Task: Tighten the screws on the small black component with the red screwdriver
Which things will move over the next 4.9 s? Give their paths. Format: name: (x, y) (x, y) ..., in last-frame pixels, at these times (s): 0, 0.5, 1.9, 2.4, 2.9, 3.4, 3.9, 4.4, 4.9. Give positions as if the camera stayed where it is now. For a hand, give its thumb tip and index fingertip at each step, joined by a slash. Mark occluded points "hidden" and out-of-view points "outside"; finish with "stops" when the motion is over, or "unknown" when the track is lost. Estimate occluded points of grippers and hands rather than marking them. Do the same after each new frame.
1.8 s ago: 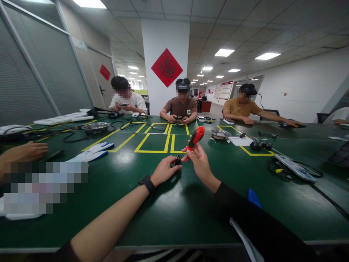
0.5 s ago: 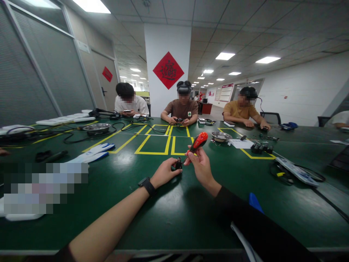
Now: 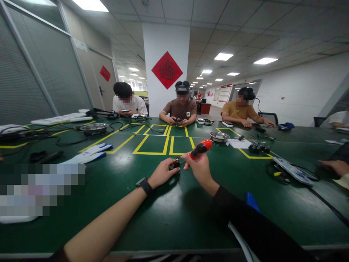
red and black screwdriver: (198, 150) (199, 150) (194, 144) stops

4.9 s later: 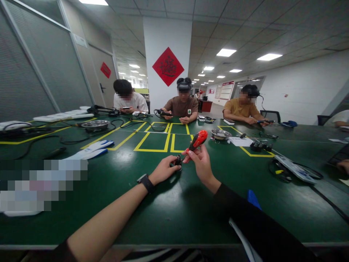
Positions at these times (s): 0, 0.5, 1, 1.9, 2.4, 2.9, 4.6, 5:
red and black screwdriver: (196, 143) (197, 144) (197, 144) (213, 144) (199, 162) (193, 162) (192, 161) (200, 155)
small black component: (177, 162) (176, 161) (176, 162) (176, 162) (173, 156) (130, 142) hidden (173, 159)
left hand: (180, 167)/(181, 164) (180, 167)/(181, 164) (180, 167)/(181, 163) (180, 169)/(182, 156) (178, 162)/(176, 158) (134, 146)/(130, 147) unknown
right hand: (190, 151)/(193, 145) (191, 151)/(192, 147) (190, 152)/(193, 146) (202, 145)/(205, 142) (192, 153)/(191, 153) (185, 158)/(183, 157) (185, 157)/(184, 154) (191, 154)/(192, 153)

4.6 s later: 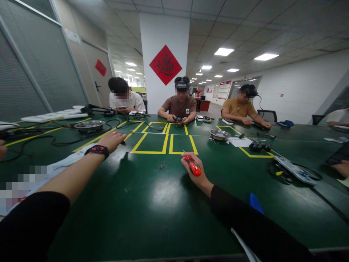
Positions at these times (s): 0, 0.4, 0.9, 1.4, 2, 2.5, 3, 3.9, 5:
red and black screwdriver: (193, 165) (200, 158) (201, 158) (204, 157) (198, 161) (194, 161) (200, 160) (191, 161) (191, 180)
small black component: hidden (172, 162) (181, 166) (182, 173) stops
right hand: (185, 161)/(183, 158) (191, 157)/(192, 155) (191, 157)/(192, 156) (196, 153)/(193, 155) (187, 160)/(188, 160) (184, 161)/(183, 162) (190, 158)/(189, 159) (187, 163)/(186, 159) (183, 163)/(183, 162)

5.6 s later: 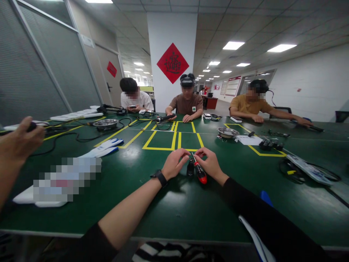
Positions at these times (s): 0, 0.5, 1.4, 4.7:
small black component: (190, 168) (188, 165) stops
left hand: (189, 158)/(191, 157) (192, 172)/(189, 164) (192, 169)/(185, 162) (192, 170)/(188, 161)
right hand: (196, 156)/(196, 156) (197, 160)/(195, 160) (191, 167)/(191, 168) outside

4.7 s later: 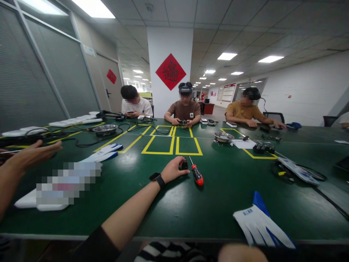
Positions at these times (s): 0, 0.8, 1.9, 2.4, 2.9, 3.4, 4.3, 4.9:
red and black screwdriver: (196, 174) (196, 174) (203, 151) (203, 152) (204, 146) stops
right hand: outside (196, 168)/(191, 167) (194, 157)/(192, 156) (194, 157)/(192, 155) (196, 152)/(197, 145) (194, 153)/(198, 149) stops

